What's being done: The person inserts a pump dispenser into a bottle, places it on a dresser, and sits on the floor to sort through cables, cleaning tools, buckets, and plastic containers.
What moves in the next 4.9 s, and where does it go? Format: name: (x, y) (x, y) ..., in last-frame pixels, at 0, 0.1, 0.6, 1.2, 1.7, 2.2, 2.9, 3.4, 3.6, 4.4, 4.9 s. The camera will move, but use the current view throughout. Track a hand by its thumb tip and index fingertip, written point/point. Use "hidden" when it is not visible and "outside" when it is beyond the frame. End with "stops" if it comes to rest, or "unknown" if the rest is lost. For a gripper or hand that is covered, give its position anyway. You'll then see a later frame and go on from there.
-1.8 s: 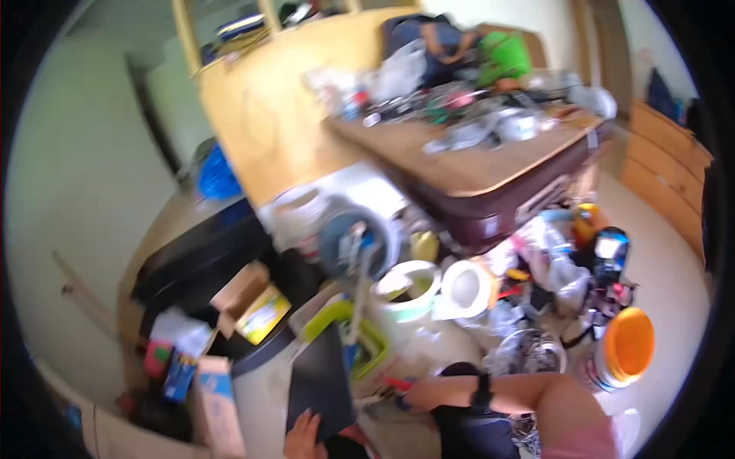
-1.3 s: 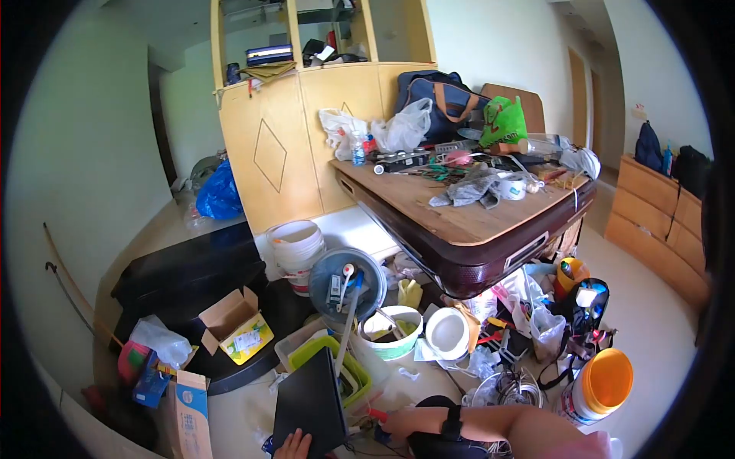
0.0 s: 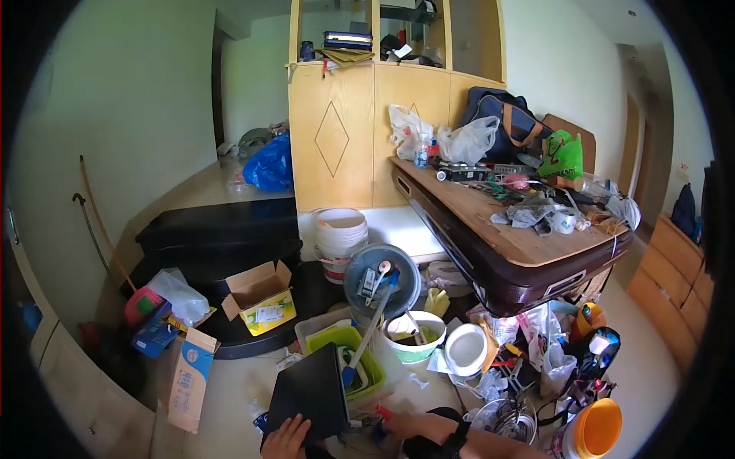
black laptop: (308, 397) (305, 398) (324, 393) (386, 390) (493, 287) (494, 252) (474, 248) (477, 239) (470, 241) hidden hidden
metal pole with blue ends: (371, 328) (371, 328) (371, 328) (371, 328) (371, 328) (371, 328) (371, 328) (371, 328) (371, 328) (359, 347) (323, 337)
left hand: (299, 443)/(308, 421) (297, 444)/(305, 422) (315, 445)/(328, 437) (300, 447)/(302, 434) outside/(329, 457) outside/(324, 453) (319, 455)/(325, 442) (334, 454)/(343, 439) (335, 452)/(344, 437) (333, 373)/(330, 362) (309, 383)/(303, 372)
right hand: (390, 435)/(389, 429) (385, 438)/(385, 432) (385, 380)/(366, 395) (439, 402)/(423, 391) (530, 301)/(509, 298) (498, 238)/(466, 247) (485, 283)/(481, 274) (508, 247)/(519, 224) (493, 249)/(505, 223) (363, 338)/(365, 343) (371, 338)/(370, 326)

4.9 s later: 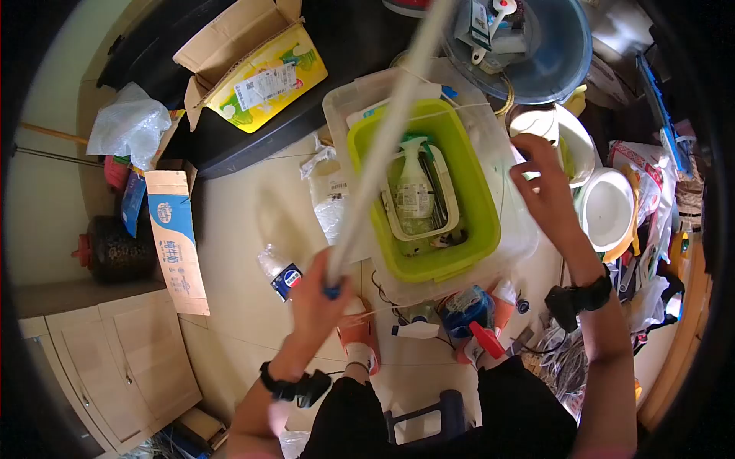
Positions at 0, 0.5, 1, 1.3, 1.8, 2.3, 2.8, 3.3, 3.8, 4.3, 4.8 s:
metal pole with blue ends: (385, 143) (322, 168) (357, 202) (432, 247) (450, 260) (485, 255) (468, 274) (517, 307) (573, 288) (634, 384) hidden
white string: (442, 111) (442, 111) (431, 193) (431, 212) (431, 212) (431, 212) (431, 212) (423, 223) (423, 248) (429, 193) (562, 345)
left hand: (346, 275)/(333, 246) (316, 320)/(305, 296) (304, 356)/(310, 324) (326, 358)/(334, 337) (347, 357)/(358, 342) (447, 308)/(470, 251) (271, 238)/(277, 207) (449, 319)/(447, 288) (351, 260)/(356, 257) (249, 213)/(234, 199) (545, 347)/(604, 306)
right hand: (512, 174)/(515, 139) (424, 176)/(417, 133) (500, 120)/(485, 121) (520, 155)/(502, 131) (503, 198)/(484, 199) (538, 220)/(525, 223) (621, 234)/(609, 225) (629, 277)/(616, 282) (639, 342)/(632, 334) (631, 436)/(634, 427) unknown

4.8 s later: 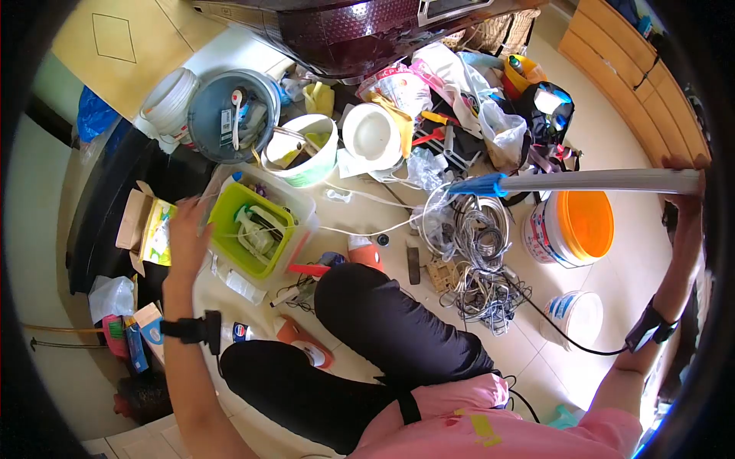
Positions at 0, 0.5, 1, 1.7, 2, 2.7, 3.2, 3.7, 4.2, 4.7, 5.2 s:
metal pole with blue ends: (597, 180) (622, 212) (596, 244) (527, 192) (490, 135) (441, 89) hidden hidden hidden (446, 93) (446, 93)
white string: (345, 229) (359, 243) (276, 220) (285, 251) stops
blue-gray plastic basin: (233, 116) (233, 116) (233, 116) (233, 116) (233, 116) (233, 116) (230, 116) (215, 114) (179, 175) (200, 253) (154, 268)
white bucket with blue label and red handle: hidden hidden hidden hidden hidden hidden hidden hidden hidden (208, 168) (157, 181)
left hand: (211, 229)/(204, 204) (346, 260)/(345, 261) (252, 200)/(265, 205) (276, 242)/(257, 218) (250, 246)/(229, 219) (211, 279)/(197, 254) (231, 288)/(216, 261) (219, 297)/(202, 265) (174, 247)/(178, 256) (202, 286)/(198, 278) (144, 332)/(138, 318)

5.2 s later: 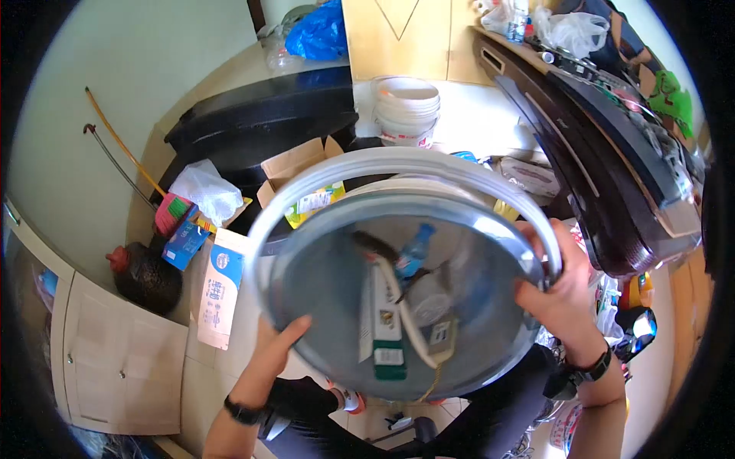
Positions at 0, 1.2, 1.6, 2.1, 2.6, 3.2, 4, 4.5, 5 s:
white string: (416, 313) (416, 313) (416, 313) (416, 313) (416, 313) (416, 313) (416, 313) (400, 296) (504, 316)
blue-gray plastic basin: (402, 287) (218, 299) (189, 325) (196, 364) (198, 356) stops
white bucket with blue label and red handle: (408, 186) (290, 322) (257, 346) (257, 358) (260, 348) stops
spray bottle with green trigger: (398, 268) (398, 268) (384, 308) (387, 315) (415, 233) (495, 317) (475, 313) stops
clear container with white rim: (399, 278) (399, 278) (399, 278) (387, 324) (405, 242) (491, 325) (476, 310) stops
folded metal rod rack with cap: (406, 297) (406, 297) (406, 297) (406, 297) (406, 297) (396, 323) (385, 313) (310, 285) (251, 277)
left hand: (305, 317)/(290, 286) (171, 319)/(173, 315) (169, 358)/(173, 357) (202, 403)/(201, 402) (272, 326)/(271, 309) (407, 300)/(393, 304) (386, 278)/(399, 284) (337, 257)/(346, 259) (289, 254)/(285, 254)
right hand: (516, 280)/(521, 241) (438, 303)/(445, 291) (387, 298)/(393, 287) (379, 301)/(393, 283) (418, 232)/(422, 202) (487, 315)/(483, 302) (422, 260)/(422, 262) (502, 239)/(500, 230) (522, 275)/(532, 267)

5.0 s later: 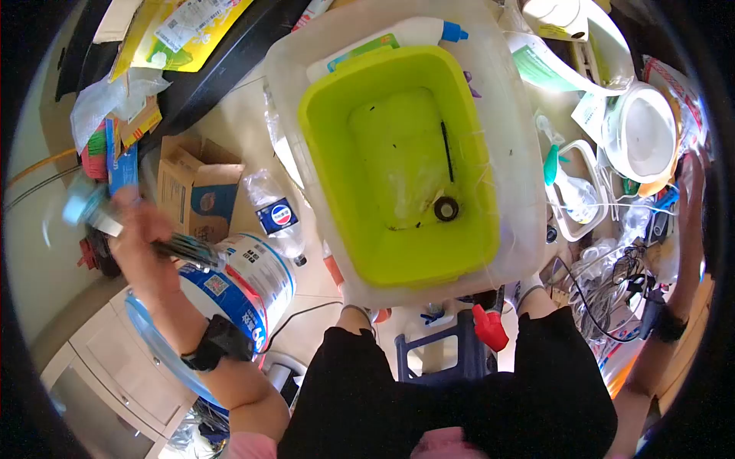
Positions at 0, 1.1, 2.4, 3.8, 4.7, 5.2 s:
folded metal rod rack with cap: (144, 229) (294, 175) (306, 190) (268, 194) (179, 305) hidden
lime green plastic tub: (399, 166) (399, 166) (399, 166) (399, 166) (421, 173) hidden
black round part in clear plastic bag: (446, 209) (394, 190) outside stops
left hand: (133, 194)/(138, 189) (325, 173)/(307, 180) (336, 200)/(328, 185) (305, 183)/(289, 184) (221, 255)/(219, 231) unknown
right hand: (670, 174)/(687, 171) (395, 178)/(390, 172) (411, 137)/(402, 111) (613, 163)/(617, 122) (552, 170)/(536, 156) unknown

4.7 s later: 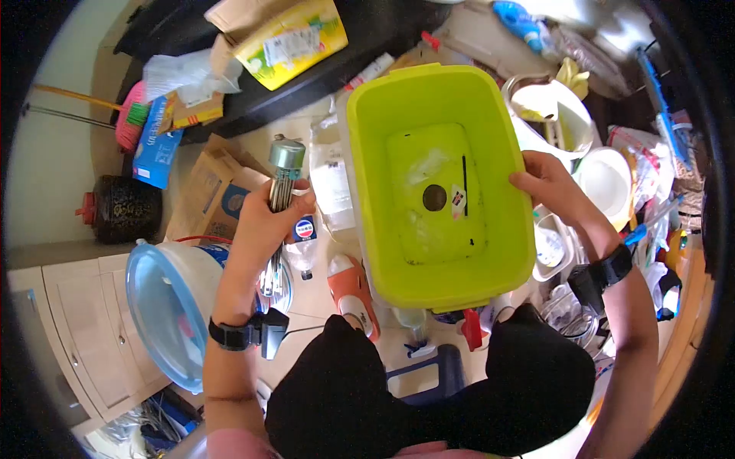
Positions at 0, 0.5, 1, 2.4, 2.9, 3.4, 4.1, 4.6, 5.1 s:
folded metal rod rack with cap: (278, 207) (123, 355) (237, 325) (265, 295) (268, 293) (271, 294) (273, 291) (277, 297) (286, 303)
lime green plastic tub: (438, 187) (458, 188) (432, 238) (428, 236) (427, 240) (428, 242) (429, 244) (432, 247) (437, 245)
left hand: (312, 194)/(303, 187) (147, 377)/(135, 293) (276, 324)/(265, 291) (313, 294)/(303, 263) (317, 293)/(305, 263) (320, 291)/(309, 263) (326, 288)/(310, 261) (335, 294)/(309, 265) (342, 308)/(313, 272)
right hand: (512, 174)/(505, 173) (689, 319)/(682, 253) (570, 326)/(566, 286) (547, 296)/(541, 269) (548, 298)/(538, 269) (545, 300)/(538, 266) (547, 299)/(538, 267) (548, 290)/(543, 266) (550, 278)/(546, 249)

